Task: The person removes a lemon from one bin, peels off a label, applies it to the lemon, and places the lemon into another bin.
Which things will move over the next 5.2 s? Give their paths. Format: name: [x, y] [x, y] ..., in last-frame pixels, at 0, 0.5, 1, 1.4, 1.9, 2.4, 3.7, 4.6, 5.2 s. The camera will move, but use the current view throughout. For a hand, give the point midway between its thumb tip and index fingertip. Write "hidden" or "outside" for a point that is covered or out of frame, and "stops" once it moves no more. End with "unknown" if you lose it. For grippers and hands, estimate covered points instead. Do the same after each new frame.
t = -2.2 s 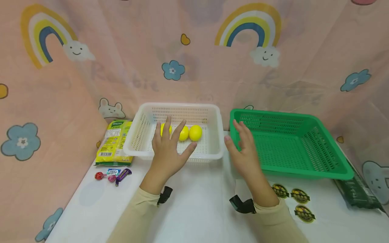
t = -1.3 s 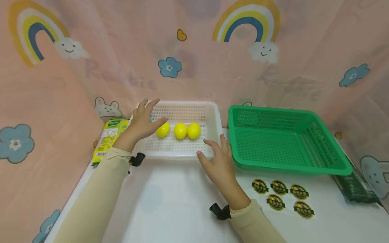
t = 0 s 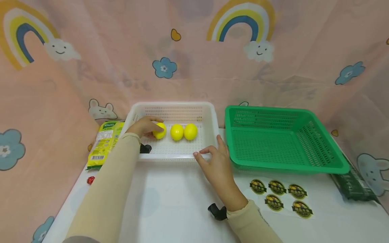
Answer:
yellow lemon: [159, 130] [165, 116] [184, 120] [184, 177] [188, 195] [189, 195] [193, 193] stops
black and gold fruit label: [258, 187] [258, 187] [258, 187] [258, 187] [258, 187] [258, 187] [258, 187] [257, 193] [265, 184]
black and gold fruit label: [274, 202] [274, 202] [274, 202] [274, 202] [274, 202] [274, 202] [274, 202] [271, 213] hidden
left hand: [170, 126] [174, 111] [192, 116] [194, 171] [200, 188] [201, 189] [235, 183] [253, 193] [260, 186]
right hand: [204, 154] [204, 154] [203, 153] [204, 153] [203, 154] [205, 153] [269, 184] [269, 188] [273, 185]

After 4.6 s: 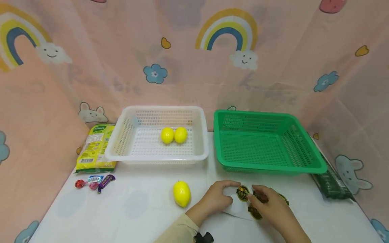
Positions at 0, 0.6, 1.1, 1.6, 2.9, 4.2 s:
black and gold fruit label: [243, 193] [250, 183] [247, 189] [252, 189] [259, 189] [250, 190]
black and gold fruit label: [255, 211] hidden hidden [258, 201] [263, 210] [263, 210]
white label backing sheet: [250, 203] [246, 192] [246, 197] [248, 195] [245, 206] [245, 206]
left hand: [240, 192] [245, 185] [245, 186] [245, 183] [240, 196] [199, 190]
right hand: [254, 188] [257, 184] [256, 185] [265, 186] [272, 189] [262, 189]

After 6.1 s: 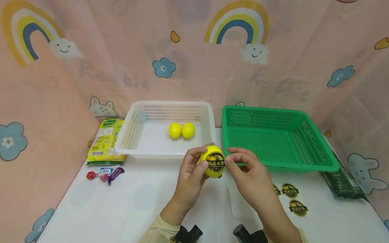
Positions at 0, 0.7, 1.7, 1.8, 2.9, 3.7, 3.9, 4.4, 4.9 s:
yellow lemon: [213, 161] [216, 165] [218, 169] [219, 170] [214, 167] [211, 169] [213, 172] [212, 173] [207, 173]
black and gold fruit label: [215, 162] [212, 167] [212, 171] [214, 171] [209, 165] [206, 167] [209, 171] [207, 173] [202, 170]
left hand: [212, 155] [212, 154] [214, 157] [215, 157] [219, 160] [215, 159] [218, 161] [220, 166] [217, 166]
right hand: [230, 160] [221, 161] [220, 161] [219, 162] [220, 158] [226, 157] [222, 161] [222, 166] [264, 152]

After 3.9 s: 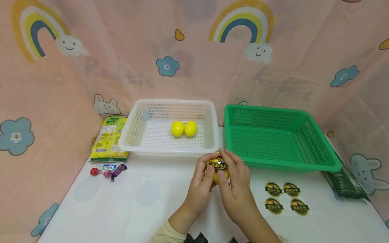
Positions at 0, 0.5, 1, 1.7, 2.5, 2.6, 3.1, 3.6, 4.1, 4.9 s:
yellow lemon: [218, 169] [216, 170] [212, 170] [214, 169] [256, 133] [257, 135] [265, 133] [261, 128] stops
black and gold fruit label: [218, 165] [216, 168] [213, 166] [212, 166] [254, 130] [256, 133] [257, 128] [258, 122] stops
left hand: [221, 159] [223, 164] [220, 164] [218, 163] [264, 131] [265, 133] [268, 137] [270, 134] [269, 128] [196, 120]
right hand: [225, 159] [224, 164] [267, 151] [294, 162] [294, 162] [294, 161] [294, 161] [294, 162] [294, 161] [279, 134]

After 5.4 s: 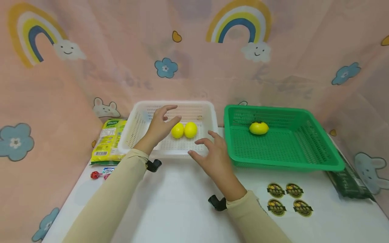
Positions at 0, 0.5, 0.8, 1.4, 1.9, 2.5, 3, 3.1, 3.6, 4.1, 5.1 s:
yellow lemon: [177, 130] [177, 130] [177, 130] [178, 130] [176, 128] [182, 117] [186, 190] [187, 193] stops
left hand: [185, 112] [189, 115] [188, 118] [188, 128] [188, 125] [192, 116] [196, 186] [198, 189] [201, 192] [200, 190] [270, 204]
right hand: [199, 148] [198, 152] [199, 153] [198, 153] [199, 154] [199, 153] [199, 153] [199, 152] [200, 152] [284, 165] [285, 195]

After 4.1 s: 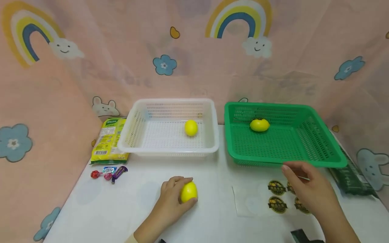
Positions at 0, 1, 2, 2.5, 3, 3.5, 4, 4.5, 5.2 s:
black and gold fruit label: [277, 205] [277, 205] [271, 208] [268, 204] [267, 203] [268, 207] [272, 205] stops
white label backing sheet: [270, 198] [270, 198] [263, 203] [260, 200] [259, 199] [259, 200] [257, 203] stops
left hand: [201, 189] [271, 202] [262, 194] [261, 194] [258, 191] [257, 192] [257, 196] [239, 189] [201, 187]
right hand: [285, 163] [286, 193] [284, 187] [276, 188] [274, 194] [279, 200] [284, 203] stops

